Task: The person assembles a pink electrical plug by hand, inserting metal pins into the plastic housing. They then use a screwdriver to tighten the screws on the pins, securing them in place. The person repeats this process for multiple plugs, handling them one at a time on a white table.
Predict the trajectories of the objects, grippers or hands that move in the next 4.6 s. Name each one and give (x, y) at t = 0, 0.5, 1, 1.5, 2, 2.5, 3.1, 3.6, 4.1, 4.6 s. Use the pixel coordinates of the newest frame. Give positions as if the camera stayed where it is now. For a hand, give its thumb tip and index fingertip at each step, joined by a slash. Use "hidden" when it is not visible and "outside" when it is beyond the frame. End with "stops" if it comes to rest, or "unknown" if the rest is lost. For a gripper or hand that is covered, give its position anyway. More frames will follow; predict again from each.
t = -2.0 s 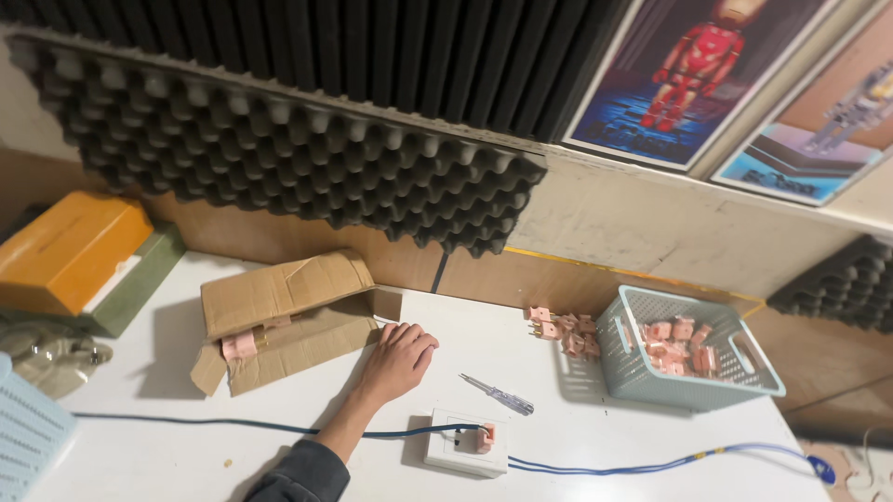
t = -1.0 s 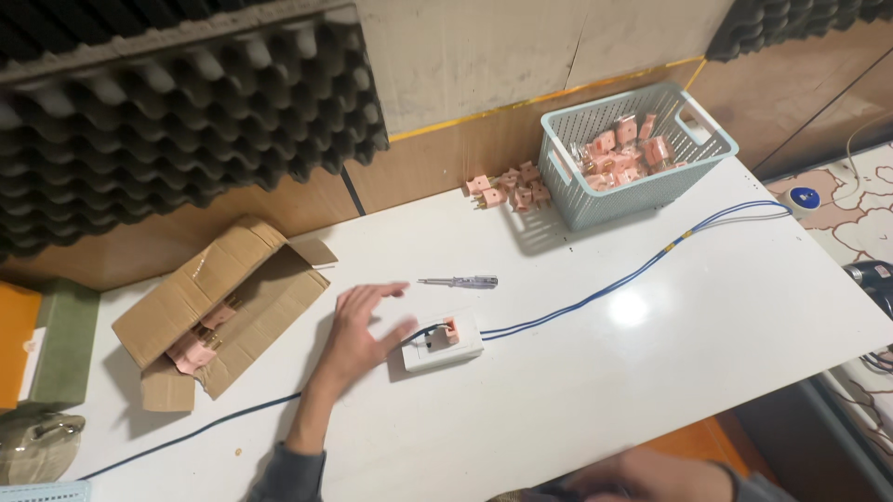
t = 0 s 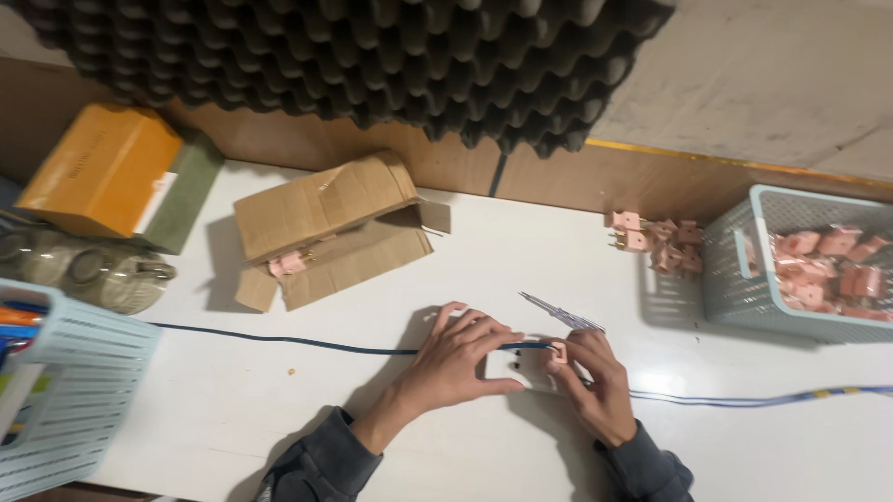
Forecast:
pink plug with dark blue cord: (557, 353) (492, 389) (437, 356) (458, 360) (458, 366) (464, 365) (467, 371) stops
white socket box with blue wire: (530, 365) (471, 378) (558, 312) (595, 296) stops
clear-handled tester screwdriver: (564, 315) (564, 315) (564, 315) (564, 315) (542, 299) (554, 299) (474, 330) (419, 318) (394, 320) (402, 360)
left hand: (522, 389)/(522, 339) (472, 390)/(468, 384) (407, 360)/(420, 344) (427, 364)/(440, 356) (456, 379)/(449, 345) (455, 376)/(461, 375) (462, 379)/(465, 367) (463, 381)/(461, 365) (464, 382)/(458, 363) (464, 389)/(465, 352)
right hand: (549, 363)/(544, 343) (493, 408)/(483, 359) (561, 345)/(586, 295) (529, 337)/(535, 304) (529, 336)/(531, 321) (565, 343)/(566, 329) (527, 381)/(522, 369) (496, 378)/(488, 358) (482, 366)/(472, 356) (477, 363)/(461, 346)

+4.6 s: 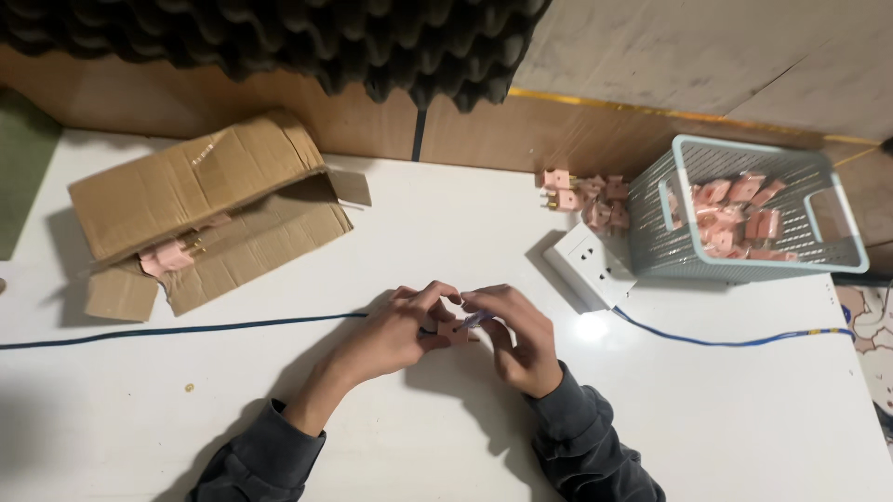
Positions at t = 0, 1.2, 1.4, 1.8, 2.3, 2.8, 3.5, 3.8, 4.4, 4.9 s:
clear-handled tester screwdriver: (476, 319) (487, 338) (489, 336) (491, 334) (490, 335) (568, 317) (527, 308) (524, 316) (497, 320) (501, 324)
right hand: (479, 320)/(464, 299) (489, 343)/(496, 317) (487, 340)/(496, 316) (492, 338)/(499, 307) (480, 339)/(494, 310) (551, 333)/(521, 315) (529, 305)/(510, 289) (529, 320)/(533, 298) (500, 327)/(494, 306) (502, 330)/(492, 310)

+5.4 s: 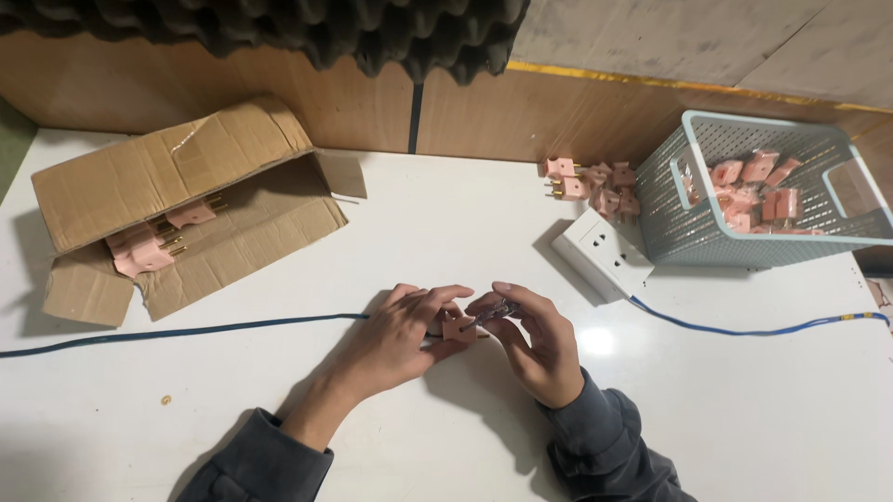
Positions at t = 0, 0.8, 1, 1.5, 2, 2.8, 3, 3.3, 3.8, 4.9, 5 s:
clear-handled tester screwdriver: (491, 314) (488, 316) (487, 318) (489, 317) (487, 323) (490, 316) (490, 313) (490, 310) (490, 314) (498, 305) (519, 301)
right hand: (486, 324)/(491, 281) (498, 322)/(485, 288) (496, 324)/(485, 289) (497, 325)/(487, 291) (485, 330)/(488, 291) (496, 320)/(483, 284) (485, 321)/(486, 278) (486, 319)/(489, 276) (491, 320)/(487, 281) (495, 316)/(494, 288) (527, 306)/(527, 283)

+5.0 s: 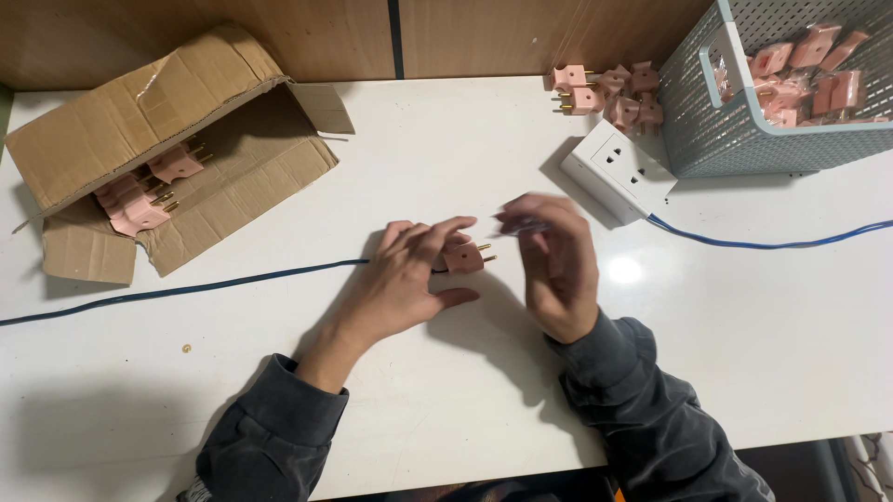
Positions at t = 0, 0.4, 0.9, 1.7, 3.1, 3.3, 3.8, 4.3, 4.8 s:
pink plug with dark blue cord: (465, 258) (456, 248) (458, 245) (457, 247) (429, 209) (428, 206) (424, 207) (410, 201) (444, 235)
clear-handled tester screwdriver: (519, 229) (507, 213) (512, 208) (514, 209) (511, 206) (501, 215) (522, 199) (556, 186) (538, 188)
pink plug cover half: hidden hidden hidden hidden (453, 250) (452, 245) (478, 228) (510, 196) (523, 190)
left hand: (479, 298)/(472, 220) (456, 276)/(455, 213) (451, 251)/(451, 222) (463, 251)/(445, 224) (434, 223)/(420, 184) (433, 222)/(427, 184) (433, 223)/(421, 183) (423, 215)/(403, 173) (452, 256)/(449, 217)
right hand: (529, 234)/(525, 208) (479, 250)/(471, 221) (485, 243)/(482, 227) (481, 240)/(486, 236) (469, 257)/(472, 218) (473, 258)/(473, 234) (496, 218)/(499, 227) (519, 201)/(525, 201) (519, 205)/(495, 187)

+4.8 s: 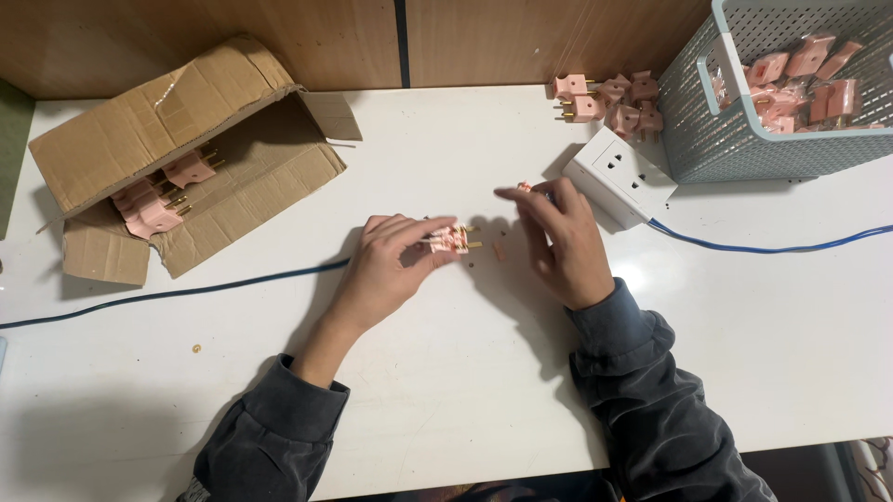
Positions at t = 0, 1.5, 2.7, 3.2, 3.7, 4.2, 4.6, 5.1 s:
pink plug with dark blue cord: (449, 238) (470, 290) stops
clear-handled tester screwdriver: (541, 192) (511, 244) (499, 254) stops
left hand: (457, 259)/(454, 221) (487, 299)/(464, 287) (496, 304)/(468, 289) (490, 304)/(466, 284) (492, 304)/(474, 279) (491, 306)/(472, 283) stops
right hand: (523, 209)/(500, 191) (506, 243)/(504, 218) (504, 255)/(491, 220) (499, 259)/(494, 232) (514, 251)/(503, 224) (511, 252)/(494, 221) (503, 260)/(498, 236) (511, 253)/(499, 224)

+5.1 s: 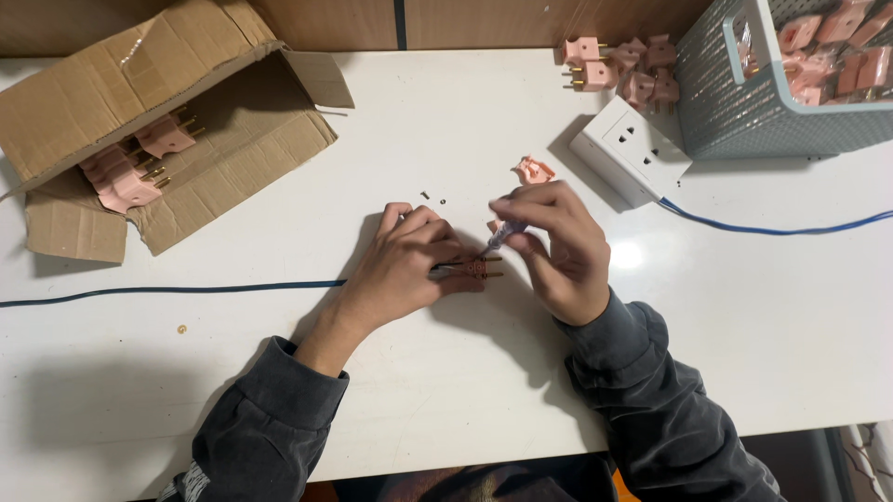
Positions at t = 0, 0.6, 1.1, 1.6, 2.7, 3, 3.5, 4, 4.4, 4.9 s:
pink plug with dark blue cord: (472, 268) (472, 270) (468, 261) (466, 252) stops
left hand: (490, 291)/(464, 265) (493, 294)/(467, 268) (486, 280)/(469, 252) (479, 271)/(465, 240) stops
right hand: (514, 234)/(501, 203) (503, 242)/(498, 195) (495, 242)/(506, 212) (500, 237)/(509, 211) (508, 234)/(486, 206) (499, 244)/(489, 208) (512, 233)/(497, 199) (529, 229)/(505, 204) (514, 235)/(506, 201) (522, 229)/(506, 202)

